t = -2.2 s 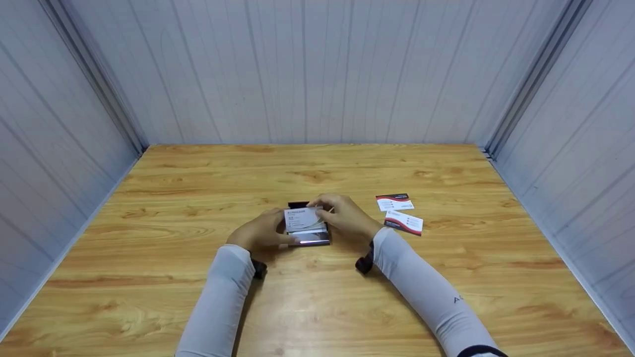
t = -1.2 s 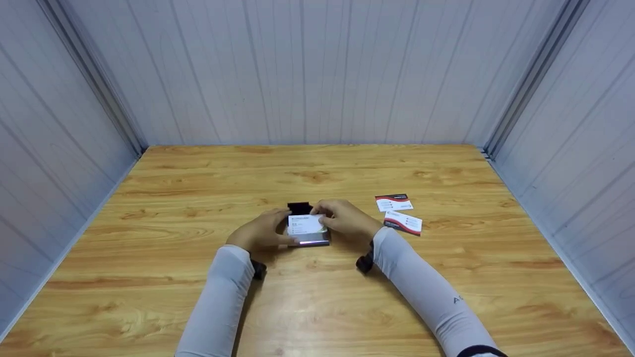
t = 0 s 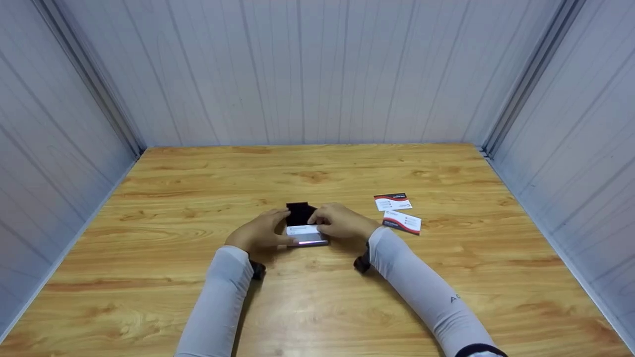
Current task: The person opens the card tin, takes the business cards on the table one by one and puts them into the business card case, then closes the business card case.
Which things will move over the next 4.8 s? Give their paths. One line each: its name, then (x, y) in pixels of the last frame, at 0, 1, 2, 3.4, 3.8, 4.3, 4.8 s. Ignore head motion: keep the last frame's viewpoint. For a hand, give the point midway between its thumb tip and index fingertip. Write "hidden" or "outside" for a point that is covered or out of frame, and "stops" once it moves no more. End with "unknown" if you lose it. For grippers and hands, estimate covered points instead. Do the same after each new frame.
right hand: (310, 225) (318, 220) (388, 207) (401, 220) (399, 219) (398, 212) (396, 207)

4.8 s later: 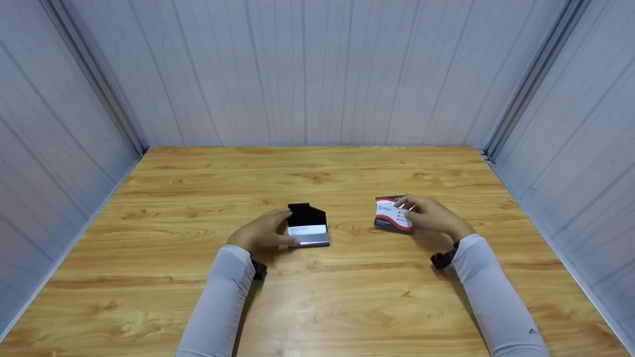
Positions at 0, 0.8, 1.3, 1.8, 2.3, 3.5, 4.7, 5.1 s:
red, black and white business card: (394, 219) (357, 212) (319, 214) (306, 221) (308, 222) (307, 230) stops
right hand: (397, 209) (361, 203) (323, 205) (310, 210) (311, 212) (312, 225) (321, 219) (345, 201)

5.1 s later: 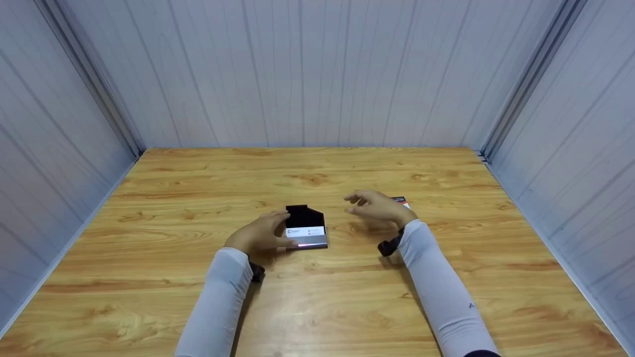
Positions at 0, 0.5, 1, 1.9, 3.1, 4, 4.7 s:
red, black and white business card: (400, 201) (400, 201) (391, 206) (391, 213) (386, 210) (359, 204) (316, 212)
right hand: (343, 203) (381, 194) (388, 197) (393, 212) (393, 203) (364, 195) (323, 204)

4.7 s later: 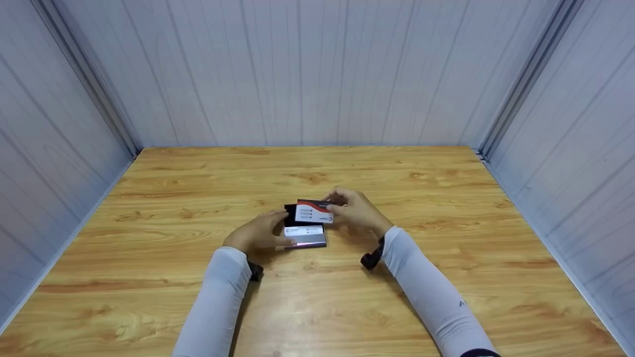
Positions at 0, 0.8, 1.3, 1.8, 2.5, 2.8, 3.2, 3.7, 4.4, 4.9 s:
red, black and white business card: (315, 211) (304, 225) (305, 227) stops
left hand: (289, 225) (288, 224) (289, 225) (289, 224) (289, 222) (288, 219) (287, 213) (287, 205) (289, 210) (290, 225)
right hand: (322, 203) (311, 214) (311, 219) (312, 227) (321, 231) (321, 231) (321, 231) (321, 231) (322, 226) (317, 222)

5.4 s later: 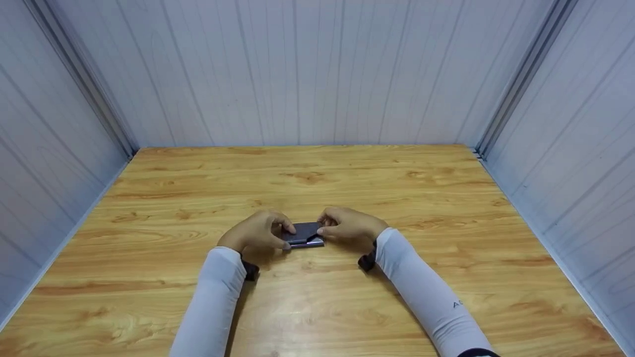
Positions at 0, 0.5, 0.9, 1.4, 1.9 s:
dark metal business card case: (304, 234) (304, 235) (302, 235) (303, 236) (320, 235)
left hand: (289, 240) (290, 242) (285, 235) (284, 234) (301, 233)
right hand: (315, 226) (315, 229) (311, 233) (312, 234) (328, 234)

